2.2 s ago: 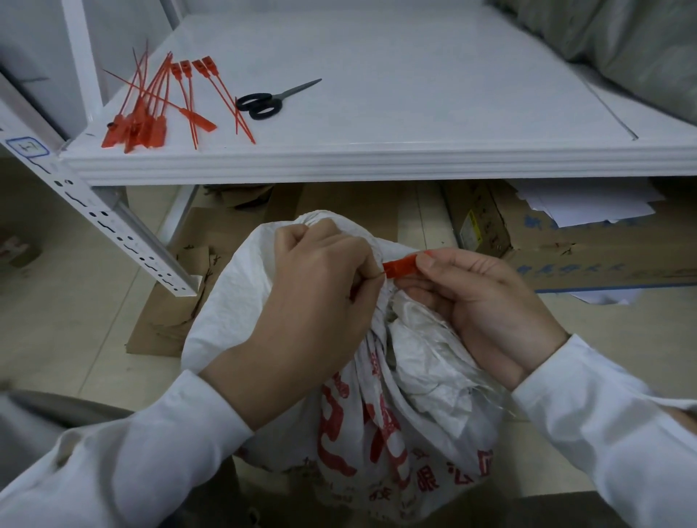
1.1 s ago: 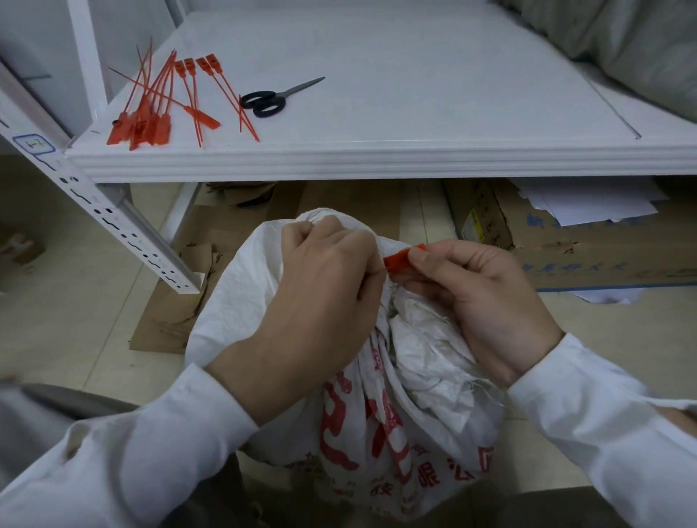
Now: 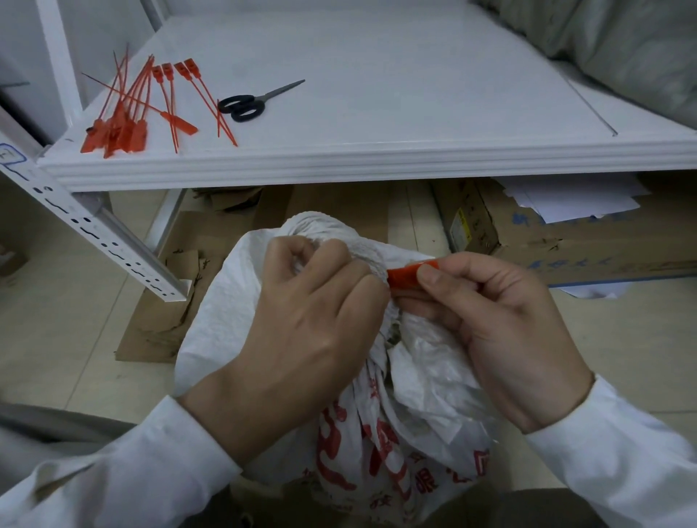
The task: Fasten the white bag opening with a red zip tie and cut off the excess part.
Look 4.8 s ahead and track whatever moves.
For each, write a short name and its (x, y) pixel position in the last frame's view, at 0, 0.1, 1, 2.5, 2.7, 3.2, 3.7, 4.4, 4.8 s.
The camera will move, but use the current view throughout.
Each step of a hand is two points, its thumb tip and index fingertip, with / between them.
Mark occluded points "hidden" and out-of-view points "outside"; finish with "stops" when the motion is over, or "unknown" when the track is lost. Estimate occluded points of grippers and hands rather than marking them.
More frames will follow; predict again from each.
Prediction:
white woven bag with red print: (348, 386) (349, 387) (349, 391) (346, 393) (348, 393) (346, 390) (336, 366) stops
red zip tie: (401, 277) (401, 277) (397, 286) (389, 287) (389, 288) (389, 282) (390, 263) (386, 263) (384, 266)
left hand: (352, 276)/(355, 302) (355, 277)/(358, 302) (371, 278)/(361, 300) (365, 282)/(360, 301) (365, 286)/(360, 305) (360, 279)/(352, 299) (352, 259)/(342, 277) (364, 261)/(354, 275) (361, 265)/(351, 279)
right hand: (423, 277)/(400, 277) (423, 276)/(403, 277) (413, 282)/(401, 288) (399, 285)/(393, 290) (397, 289)/(388, 293) (409, 275)/(390, 281) (427, 256)/(396, 262) (426, 259)/(395, 263) (415, 265)/(397, 266)

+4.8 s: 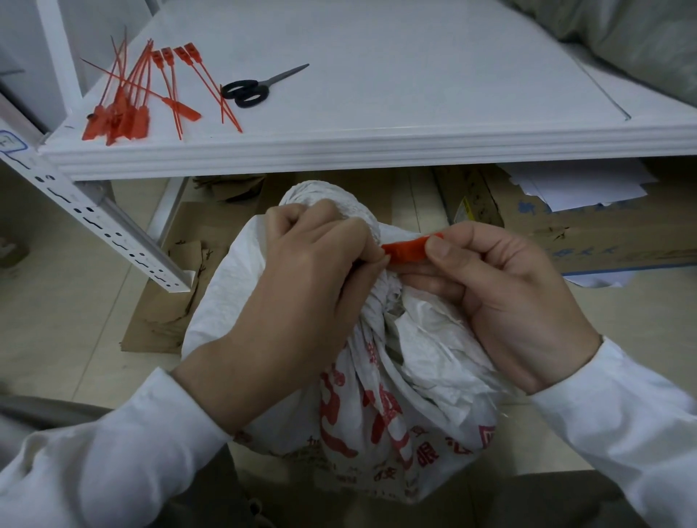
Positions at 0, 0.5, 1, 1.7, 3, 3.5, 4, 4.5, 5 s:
white woven bag with red print: (351, 357) (351, 366) (340, 360) (333, 362) (338, 350) (339, 351) (338, 354) (340, 361) (336, 370)
red zip tie: (397, 251) (387, 261) (377, 247) (384, 255) (387, 244) (384, 246) (383, 252) (386, 254) (384, 259)
left hand: (373, 251)/(364, 265) (371, 256)/(361, 274) (344, 262)/(343, 258) (356, 262)/(346, 257) (361, 244)/(355, 265) (361, 244)/(357, 263) (363, 250)/(358, 269) (360, 252)/(356, 270) (364, 254)/(357, 274)
right hand: (431, 250)/(411, 252) (402, 259)/(393, 260) (400, 240)/(387, 243) (361, 260)/(353, 249) (414, 242)/(398, 229) (411, 246)/(392, 232) (400, 249)/(384, 235) (409, 252)/(393, 238) (396, 260)/(386, 247)

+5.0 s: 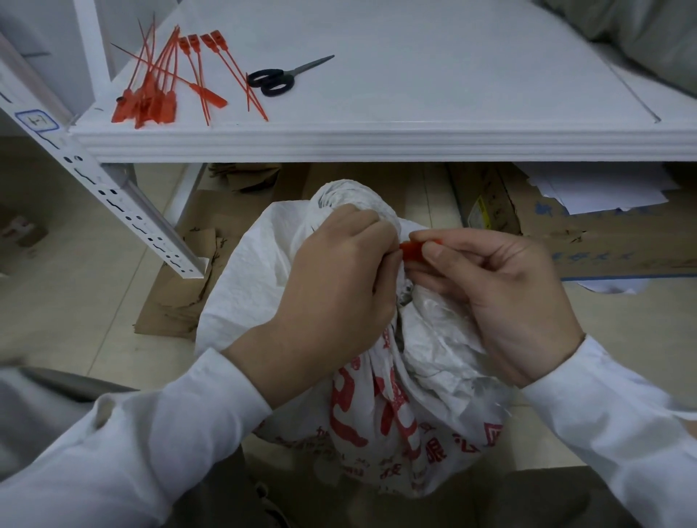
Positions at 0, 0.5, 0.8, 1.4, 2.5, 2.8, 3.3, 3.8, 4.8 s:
white woven bag with red print: (357, 357) (360, 357) (360, 350) (372, 358) (369, 374) (370, 385) stops
red zip tie: (409, 250) (416, 249) (417, 249) (423, 251) (417, 271) (417, 276) (416, 271) (415, 270) (411, 274)
left hand: (390, 245)/(382, 264) (391, 245)/(386, 265) (388, 243)/(380, 260) (409, 245)/(397, 261) (398, 265)/(394, 283) (398, 272)/(395, 289) (398, 266)/(390, 284) (392, 273)/(388, 288) (391, 271)/(386, 286)
right hand: (422, 252)/(412, 238) (439, 245)/(425, 229) (445, 248)/(427, 231) (445, 243)/(435, 234) (437, 267)/(428, 253) (427, 273)/(424, 256) (435, 266)/(431, 252) (433, 263)/(433, 249) (424, 272)/(421, 256)

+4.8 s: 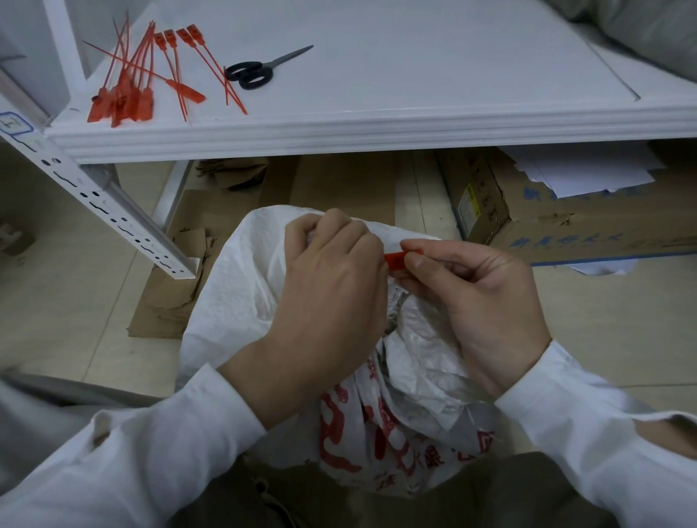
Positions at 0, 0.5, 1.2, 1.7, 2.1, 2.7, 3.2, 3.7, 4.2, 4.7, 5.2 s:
white woven bag with red print: (354, 372) (353, 362) (354, 360) (356, 361) (353, 361) (352, 366) (351, 361) (349, 353) (347, 351) (350, 350) (345, 310)
red zip tie: (393, 261) (390, 244) (393, 249) (395, 246) (394, 247) (388, 248) (388, 245) (377, 241) (372, 233) (379, 225) (335, 123)
left hand: (373, 259)/(370, 275) (370, 246)/(368, 260) (373, 247)/(370, 258) (373, 247)/(371, 259) (374, 246)/(371, 259) (369, 250)/(369, 262) (377, 246)/(366, 260) (362, 242)/(353, 256) (354, 237)/(349, 249) (352, 234)/(349, 246) (181, 83)/(206, 104)
right hand: (405, 258)/(401, 243) (417, 236)/(409, 226) (420, 240)/(409, 232) (417, 236)/(409, 232) (420, 239)/(407, 229) (412, 239)/(396, 228) (385, 254)/(393, 240) (398, 242)/(388, 230) (399, 234)/(391, 220) (413, 211)/(405, 204) (414, 82)/(386, 83)

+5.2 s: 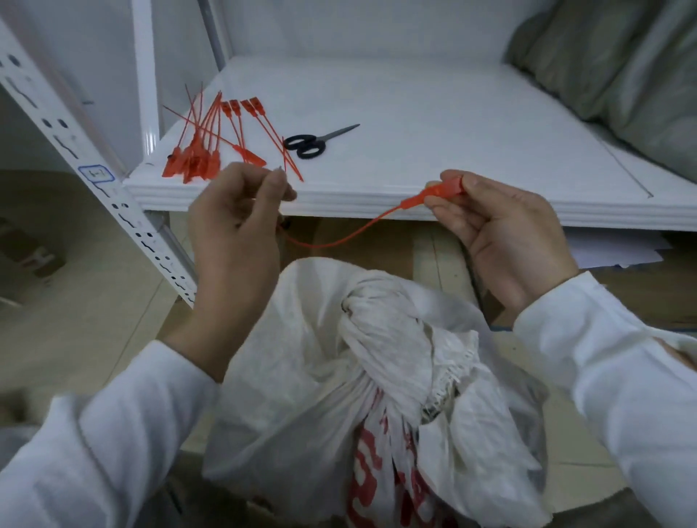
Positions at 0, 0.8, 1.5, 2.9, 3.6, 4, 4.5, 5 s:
red zip tie: (397, 208) (298, 127) (297, 116) (279, 136) (296, 127) (300, 131) (306, 135) (304, 138)
red zip tie: (233, 146) (233, 146) (233, 146) (252, 146) (280, 129) (278, 127) (230, 25) (315, 54)
left hand: (277, 170)/(292, 186) (285, 164)/(310, 189) (277, 177)/(291, 197) (242, 136)/(247, 138) (267, 122)/(279, 109) (263, 125)/(269, 109) (223, 17)/(230, 18) (307, 62)/(315, 65)
right hand: (465, 178)/(442, 178) (305, 26)/(286, 40) (285, 117)/(278, 122) (271, 144)/(290, 146) (291, 135)/(283, 110) (294, 144)/(299, 135) (310, 95)/(313, 55) (366, 73)/(357, 73)

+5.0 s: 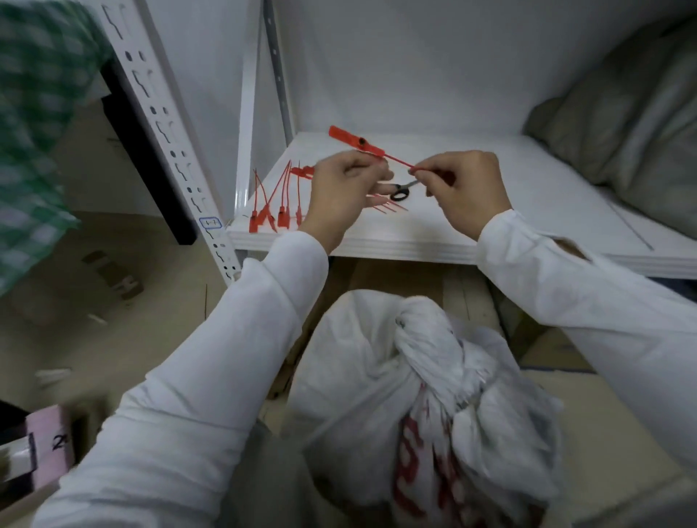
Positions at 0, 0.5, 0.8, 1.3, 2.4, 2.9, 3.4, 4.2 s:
white woven bag with red print: (419, 408) (427, 418) (427, 423) (431, 440) (439, 457) (410, 438) stops
red zip tie: (383, 156) (470, 320) (436, 340) (380, 372) (481, 417) (407, 391) (402, 369) (372, 379)
left hand: (381, 164)/(385, 164) (468, 384)/(444, 314) (459, 383)/(447, 296) (377, 359)/(378, 366) (449, 386)/(401, 397) (393, 399)/(402, 369) (387, 358)/(386, 362) (353, 383)/(368, 388)
right hand: (418, 169)/(411, 167) (478, 316)/(472, 321) (452, 327)/(445, 332) (438, 337)/(432, 340) (476, 413)/(477, 409) (431, 383)/(435, 377) (411, 373)/(418, 375) (383, 362)/(391, 369)

